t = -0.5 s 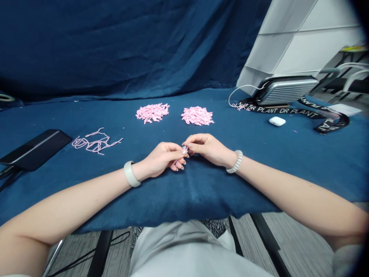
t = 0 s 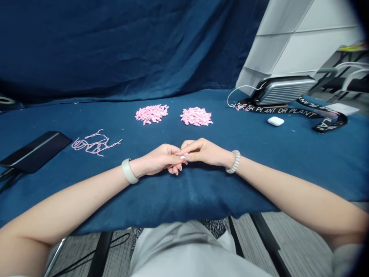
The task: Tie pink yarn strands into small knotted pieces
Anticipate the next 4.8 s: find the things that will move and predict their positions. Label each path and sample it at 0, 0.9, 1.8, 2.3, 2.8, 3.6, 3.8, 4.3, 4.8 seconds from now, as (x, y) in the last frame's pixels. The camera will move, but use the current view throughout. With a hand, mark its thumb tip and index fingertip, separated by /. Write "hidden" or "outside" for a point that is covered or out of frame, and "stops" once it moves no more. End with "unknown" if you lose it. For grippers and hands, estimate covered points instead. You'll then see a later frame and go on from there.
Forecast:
short pink yarn piece: (184, 156) (184, 150) (187, 145) (188, 153) (185, 143) (184, 149) (185, 156) (186, 158) (185, 154)
left hand: (190, 160)/(186, 164) (188, 155)/(188, 155) (188, 154)/(188, 155) (184, 161)/(188, 164) (182, 151)/(188, 152) (187, 151)/(185, 155) (190, 160)/(185, 160) stops
right hand: (183, 160)/(177, 159) (186, 146)/(186, 151) (191, 136)/(191, 140) (185, 142)/(188, 147) (183, 143)/(188, 149) (184, 145)/(185, 148) (180, 154)/(184, 155) (181, 145)/(190, 160) (182, 149)/(190, 158)

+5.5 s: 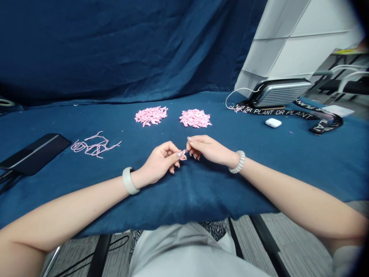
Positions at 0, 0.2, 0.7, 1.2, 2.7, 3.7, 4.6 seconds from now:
right hand: (186, 139)/(189, 152) (184, 143)/(189, 158) (183, 151)/(188, 158) (184, 153)/(188, 159) (184, 151)/(186, 154) (185, 153)/(184, 154) (188, 156)/(186, 158)

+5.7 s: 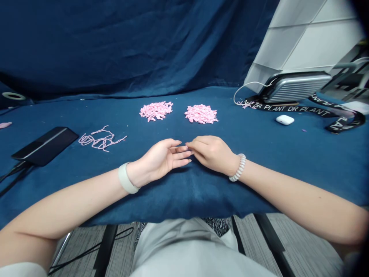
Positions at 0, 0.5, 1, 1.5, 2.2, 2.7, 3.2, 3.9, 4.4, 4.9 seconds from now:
short pink yarn piece: hidden (192, 137) (189, 140) (188, 142) (187, 139) (187, 140) (188, 143) (187, 143) (188, 143) (190, 146)
left hand: (181, 144)/(183, 144) (179, 138)/(189, 138) (189, 141)/(187, 139) (189, 140)/(187, 144) (186, 138)/(185, 142) (187, 141)/(187, 142) (188, 142)/(187, 146) (185, 141)/(185, 144) (186, 143)/(185, 146) (191, 147)/(189, 150)
right hand: (192, 149)/(188, 149) (197, 139)/(194, 143) (190, 141)/(188, 143) (189, 142)/(187, 144) (190, 140)/(190, 144) (189, 141)/(190, 145) (190, 139)/(187, 145) (187, 142)/(191, 150) (188, 141)/(193, 151) (186, 144)/(193, 153)

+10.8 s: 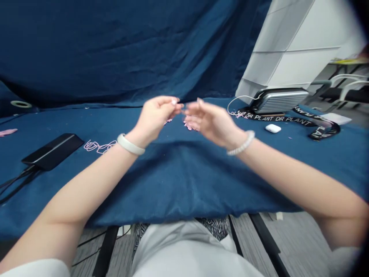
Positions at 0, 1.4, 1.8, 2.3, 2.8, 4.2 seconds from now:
long pink yarn strand: (168, 120) (175, 147) (176, 148) (176, 148) (170, 146) (181, 168)
left hand: (175, 103)/(179, 102) (177, 133)/(180, 137) (178, 133)/(181, 137) (178, 134)/(181, 137) (170, 130)/(174, 133) (193, 149)/(186, 150)

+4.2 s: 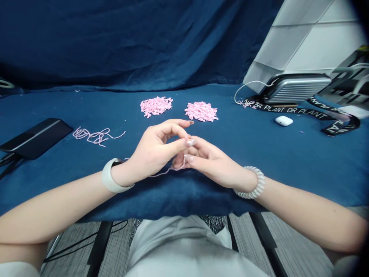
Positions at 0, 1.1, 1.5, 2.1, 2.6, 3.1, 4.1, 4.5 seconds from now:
long pink yarn strand: (180, 165) (180, 138) (181, 139) (183, 141) (183, 144) (186, 149) (174, 194) (176, 192)
left hand: (196, 142)/(188, 143) (183, 131)/(187, 134) (184, 134)/(189, 136) (183, 133)/(188, 139) (187, 133)/(192, 144) (192, 139)/(193, 150) (189, 171)/(195, 164) (192, 181)/(208, 174)
right hand: (185, 158)/(180, 152) (182, 172)/(158, 173) (180, 176)/(159, 177) (178, 177)/(162, 176) (179, 182)/(160, 180) (179, 187)/(159, 185) (194, 136)/(195, 146) (191, 140)/(196, 151)

